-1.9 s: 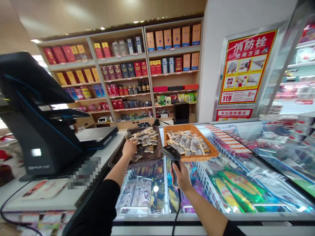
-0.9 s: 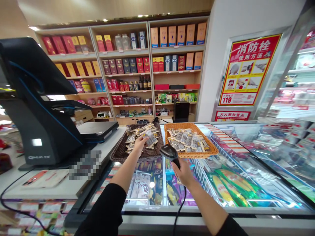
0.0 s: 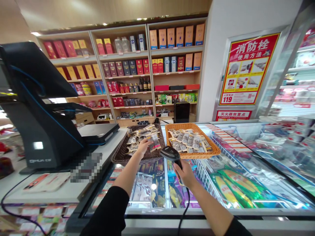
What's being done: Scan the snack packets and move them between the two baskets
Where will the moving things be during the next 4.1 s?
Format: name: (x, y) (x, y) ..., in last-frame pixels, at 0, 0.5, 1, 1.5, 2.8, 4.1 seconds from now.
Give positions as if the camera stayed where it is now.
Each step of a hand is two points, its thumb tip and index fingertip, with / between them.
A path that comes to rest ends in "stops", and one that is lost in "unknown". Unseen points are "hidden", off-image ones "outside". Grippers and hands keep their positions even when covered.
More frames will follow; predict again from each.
black handheld barcode scanner: (172, 157) (183, 153) (186, 152) (186, 152) (176, 154) (186, 154)
small clear snack packet: (154, 142) (158, 137) hidden hidden hidden hidden
small clear snack packet: hidden hidden hidden (136, 141) (155, 139) hidden
left hand: (154, 142)/(153, 140) (160, 139)/(156, 133) (145, 139)/(143, 138) (136, 146)/(137, 144) (154, 141)/(149, 141) unknown
right hand: (174, 164)/(174, 167) (183, 158)/(182, 163) (185, 157)/(183, 161) (185, 157)/(183, 161) (176, 161)/(175, 165) (185, 157)/(183, 159)

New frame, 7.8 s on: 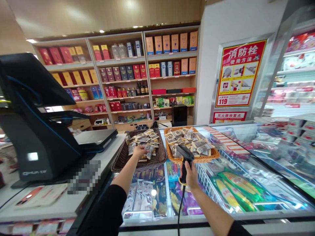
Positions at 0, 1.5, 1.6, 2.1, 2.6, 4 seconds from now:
black handheld barcode scanner: (186, 158) (190, 155) (188, 156) (184, 157) (177, 160) (193, 156)
small clear snack packet: (149, 150) (172, 143) hidden hidden hidden hidden
left hand: (151, 151)/(147, 148) (170, 142)/(169, 142) (167, 141)/(167, 141) (149, 156)/(146, 151) (149, 144)/(148, 144) (169, 147)/(178, 144)
right hand: (186, 161)/(183, 165) (188, 160)/(186, 164) (188, 160)/(186, 164) (183, 162)/(182, 166) (177, 166)/(177, 170) (194, 159)/(191, 163)

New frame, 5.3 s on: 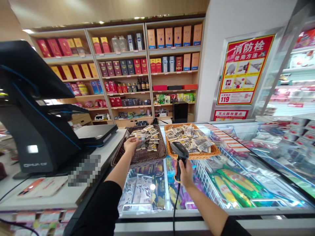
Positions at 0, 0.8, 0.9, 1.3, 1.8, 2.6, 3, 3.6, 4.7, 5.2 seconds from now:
black handheld barcode scanner: (180, 155) (169, 159) (169, 159) (179, 156) (190, 153) (178, 154) (181, 155) (181, 156) (174, 157) (174, 157)
small clear snack packet: (141, 138) (153, 142) (153, 143) (156, 141) hidden hidden hidden hidden hidden hidden
left hand: (141, 141)/(136, 139) (152, 141)/(146, 141) (152, 140)/(147, 141) (155, 138)/(150, 139) (156, 141)/(156, 137) (145, 150)/(147, 145) (141, 149)/(140, 144) (140, 149)/(140, 147) (155, 149)/(156, 148) (155, 149)/(156, 149)
right hand: (180, 160)/(178, 164) (171, 167)/(170, 168) (170, 167)/(170, 168) (179, 159)/(178, 164) (190, 157)/(187, 160) (178, 159)/(176, 162) (181, 160)/(179, 164) (181, 160)/(180, 164) (175, 163)/(174, 167) (175, 163)/(175, 167)

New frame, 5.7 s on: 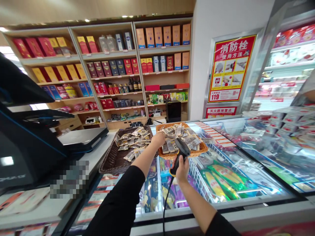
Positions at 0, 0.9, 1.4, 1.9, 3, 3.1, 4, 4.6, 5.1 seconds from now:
black handheld barcode scanner: (181, 152) (167, 158) (155, 163) (157, 163) (168, 157) (165, 158) (154, 162) (170, 156) (173, 154)
small clear snack packet: hidden hidden hidden hidden (135, 146) (136, 148) (135, 144) (141, 141) hidden
left hand: (164, 137)/(167, 135) (143, 154)/(141, 152) (137, 146)/(136, 143) (136, 145)/(135, 143) (135, 149)/(132, 148) (133, 146)/(131, 146) (136, 151)/(135, 145) (142, 143)/(140, 139) (143, 147)/(141, 145)
right hand: (181, 155)/(179, 158) (166, 165)/(165, 168) (155, 173)/(156, 171) (157, 169)/(159, 173) (167, 164)/(165, 166) (165, 165)/(164, 168) (154, 170)/(155, 171) (169, 161)/(168, 164) (172, 159)/(171, 162)

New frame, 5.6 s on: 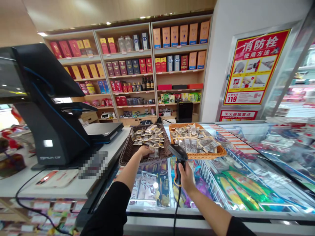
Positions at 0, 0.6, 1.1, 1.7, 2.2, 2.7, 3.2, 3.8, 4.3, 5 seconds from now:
black handheld barcode scanner: (179, 157) (170, 158) (170, 159) (198, 153) (186, 153) (187, 154) (181, 155) (174, 158) (192, 153) (205, 151)
small clear snack packet: (154, 153) (151, 142) (152, 142) (188, 137) hidden hidden hidden hidden hidden hidden
small clear snack packet: hidden hidden hidden hidden hidden (161, 142) (159, 143) (157, 142) (170, 133) hidden
left hand: (153, 150)/(148, 149) (152, 141)/(148, 140) (152, 141)/(148, 141) (187, 141)/(186, 133) (158, 143)/(153, 139) (160, 142)/(160, 139) (158, 141)/(157, 142) (154, 137)/(154, 139) (167, 131)/(167, 132) (195, 142)/(192, 133)
right hand: (179, 163)/(177, 164) (170, 168)/(170, 169) (171, 167)/(171, 172) (197, 157)/(194, 159) (187, 158)/(183, 160) (186, 158)/(183, 162) (180, 162)/(180, 165) (175, 165)/(176, 169) (191, 157)/(188, 161) (203, 154)/(199, 156)

